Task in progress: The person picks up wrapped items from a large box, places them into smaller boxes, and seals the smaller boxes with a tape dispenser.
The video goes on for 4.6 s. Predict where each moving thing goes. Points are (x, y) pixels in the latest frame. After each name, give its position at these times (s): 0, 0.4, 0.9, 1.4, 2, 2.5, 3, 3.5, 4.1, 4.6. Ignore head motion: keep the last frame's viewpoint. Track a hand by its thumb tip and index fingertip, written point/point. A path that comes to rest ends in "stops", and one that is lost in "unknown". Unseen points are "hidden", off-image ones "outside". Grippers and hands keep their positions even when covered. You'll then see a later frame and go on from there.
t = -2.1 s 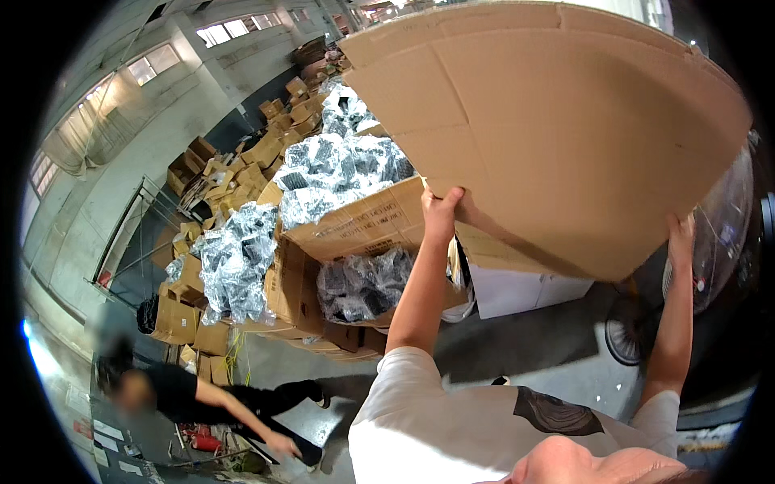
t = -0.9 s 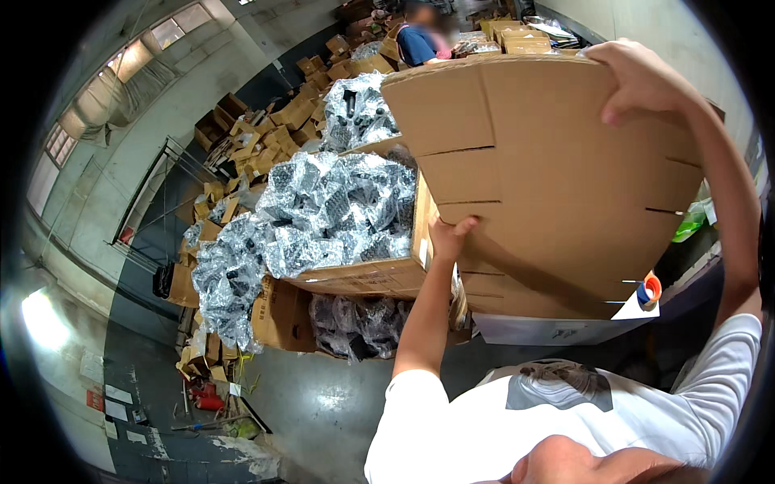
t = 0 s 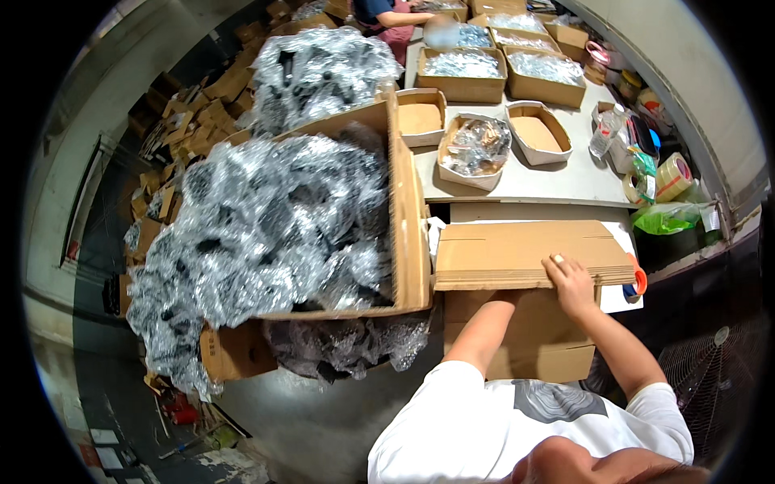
stack of flat cardboard blanks: (527, 254) (532, 247) (535, 189) (538, 192) (544, 210) (583, 197) (673, 282) (539, 359) (450, 286) (450, 286)
stack of flat cardboard blanks: hidden hidden (534, 254) (543, 250) (560, 262) (581, 382) outside outside (548, 352) (535, 328)
fold-up cardboard box: hidden hidden hidden hidden hidden hidden hidden hidden (548, 352) (535, 328)
left hand: (537, 289)/(530, 254) (535, 298)/(528, 268) (552, 317)/(558, 298) (507, 198)/(507, 172) (523, 201)/(520, 189) (592, 154)/(594, 129) unknown
right hand: (559, 274)/(551, 259) (551, 275)/(541, 261) (550, 269)/(539, 255) (552, 270)/(542, 258) (571, 263)/(570, 260) (640, 392)/(640, 381) outside outside (605, 278)/(603, 258) (573, 258)/(569, 246)

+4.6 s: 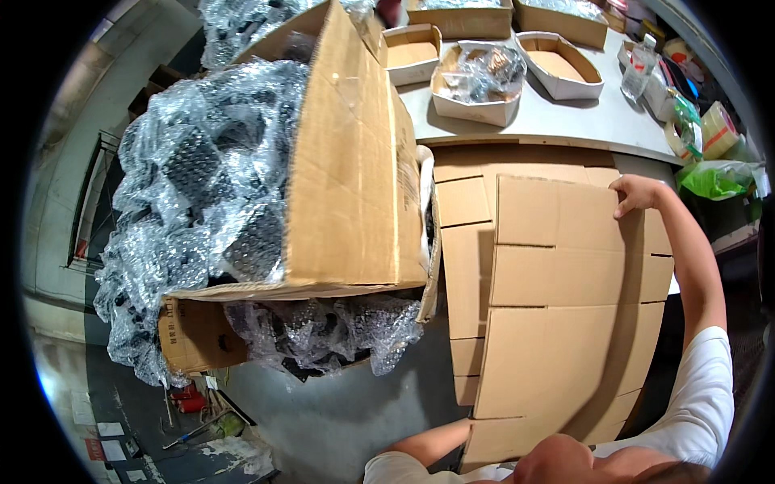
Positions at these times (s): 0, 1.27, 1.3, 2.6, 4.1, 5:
stack of flat cardboard blanks: (466, 254) hidden hidden (556, 151) (579, 116) (579, 116)
stack of flat cardboard blanks: (569, 315) (543, 323) (547, 325) hidden hidden hidden
fold-up cardboard box: (569, 315) (540, 319) (543, 320) (552, 266) stops
bubble-wrapped black part: hidden hidden hidden hidden (550, 219) (518, 213)
left hand: (476, 398)/(491, 394) (453, 456)/(458, 444) (456, 458)/(460, 444) (569, 224)/(549, 188) (259, 157)/(242, 143) (231, 182)/(194, 162)
right hand: (618, 220)/(612, 205) (567, 223)/(569, 201) (571, 225)/(573, 203) (599, 142)/(594, 134) (554, 197)/(552, 195) (588, 192)/(593, 185)

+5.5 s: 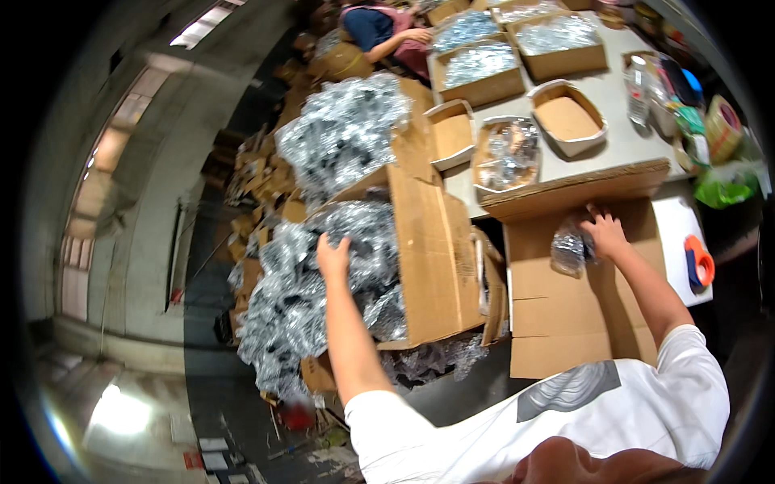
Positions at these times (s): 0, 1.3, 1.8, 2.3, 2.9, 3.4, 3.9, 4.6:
fold-up cardboard box: (579, 290) (579, 290) (579, 290) (579, 290) (579, 290) (579, 290) (579, 290) (583, 307)
white cardboard tray: (506, 156) (506, 156) (506, 156) (506, 156) (515, 154) (525, 113) (658, 257) (636, 251)
bunch of bagged hardware: (510, 151) (510, 151) (510, 151) (510, 151) (519, 150) (526, 104) (661, 250) (605, 251)
bubble-wrapped black part: (339, 230) (574, 283) (585, 276) (574, 268) stops
left hand: (349, 237)/(328, 227) (548, 260)/(550, 257) (593, 307)/(571, 288) (575, 286)/(562, 256) (499, 181)/(492, 176) (514, 162)/(498, 144) (587, 327)/(588, 304) (571, 363)/(584, 351)
right hand: (601, 249)/(587, 225) (602, 290)/(609, 269) (600, 298)/(603, 275) (584, 244)/(591, 243) (524, 186)/(533, 180) (551, 148)/(562, 131) (685, 317)/(691, 277) (620, 301)/(652, 284)

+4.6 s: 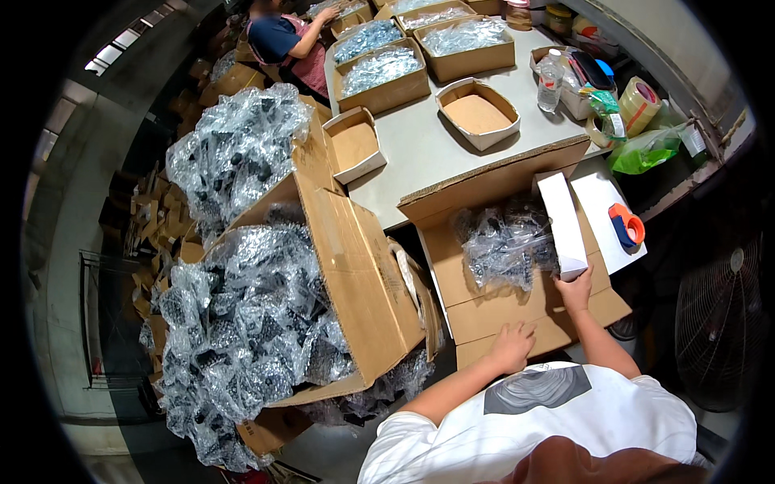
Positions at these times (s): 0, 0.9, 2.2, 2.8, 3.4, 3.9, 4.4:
fold-up cardboard box: (515, 296) (519, 287) (508, 264) (509, 269) (510, 258) stops
orange and blue tape dispenser: (626, 225) (626, 225) (626, 225) (626, 225) (626, 225) (627, 222) (633, 207)
white cardboard tray: (561, 227) (584, 137) (417, 144) stops
left hand: (524, 352)/(532, 337) (527, 315)/(520, 312) (509, 267)/(496, 242) (509, 263)/(492, 238) (512, 257)/(498, 248) (531, 312)/(527, 251) (519, 301)/(522, 244)
right hand: (555, 279)/(583, 255) (616, 200)/(639, 179) (526, 259)/(524, 219) (526, 218)/(530, 186) (535, 263)/(542, 240) (608, 229)/(613, 214) (626, 227)/(638, 214)

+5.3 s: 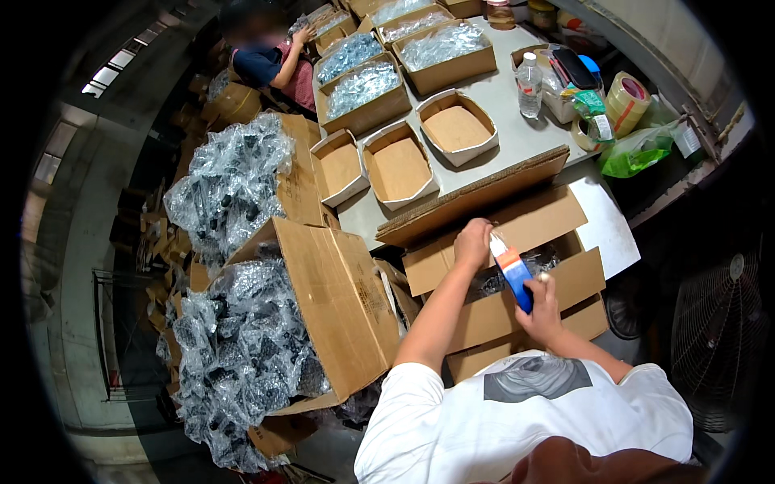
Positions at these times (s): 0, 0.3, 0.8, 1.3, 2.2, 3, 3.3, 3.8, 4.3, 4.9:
fold-up cardboard box: (509, 269) (510, 265) (508, 269) (500, 262) (499, 261) (500, 251) (494, 253) (486, 267) (486, 282) (483, 299)
orange and blue tape dispenser: (512, 272) (520, 285) (519, 282) (511, 282) (512, 286) (526, 321) (540, 289) (510, 285) stops
left hand: (489, 223)/(484, 227) (484, 213)/(477, 217) (487, 258)/(483, 253) (509, 305)/(496, 263) (505, 302)/(493, 259) (516, 300)/(512, 258) (515, 286)/(510, 262) (480, 319)/(453, 326) (464, 317)/(469, 310) (455, 336)/(443, 349)
right hand: (522, 307)/(531, 283) (522, 316)/(529, 292) (521, 305)/(525, 282) (523, 284)/(524, 260) (516, 304)/(517, 276) (525, 310)/(526, 301) (538, 305)/(538, 286) (467, 249)/(453, 232) (438, 264)/(439, 250) (434, 277)/(429, 271)

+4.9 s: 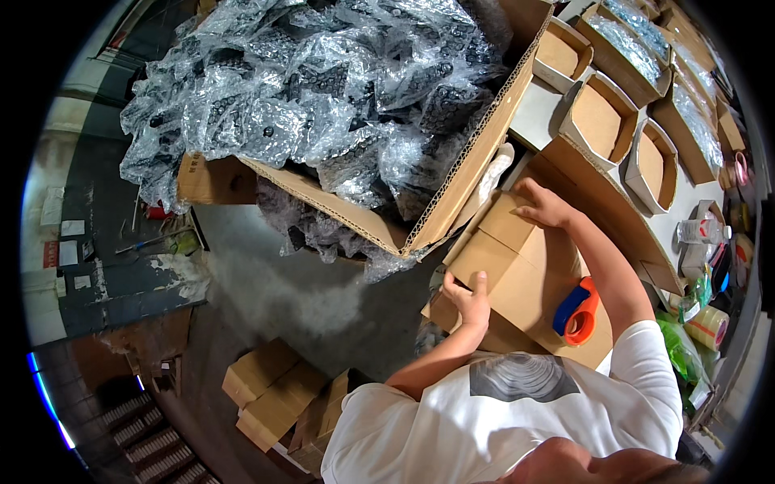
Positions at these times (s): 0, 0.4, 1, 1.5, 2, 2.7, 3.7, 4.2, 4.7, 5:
fold-up cardboard box: (533, 276) (536, 274) (552, 284) (562, 289) (562, 291) (566, 298) (555, 314) (547, 306) (538, 299) (543, 305)
orange and blue tape dispenser: (576, 311) (576, 311) (576, 311) (569, 272) (547, 276) (558, 282) (588, 322) stops
left hand: (482, 271)/(453, 264) (527, 253)/(510, 241) (529, 259)/(515, 241) (522, 246)/(517, 245) (505, 236)/(511, 242) (530, 256)/(516, 240) (607, 280)/(590, 282) (592, 280)/(580, 280) (582, 271)/(584, 263) (583, 276)/(584, 280)
right hand: (522, 211)/(522, 200) (518, 210)/(524, 210) (542, 221)/(552, 213) (547, 313)/(575, 296) (563, 307)/(558, 273) (567, 310)/(560, 277) (537, 348)/(569, 355) (540, 350)/(557, 348) (548, 312)/(572, 305) (555, 317)/(568, 296)

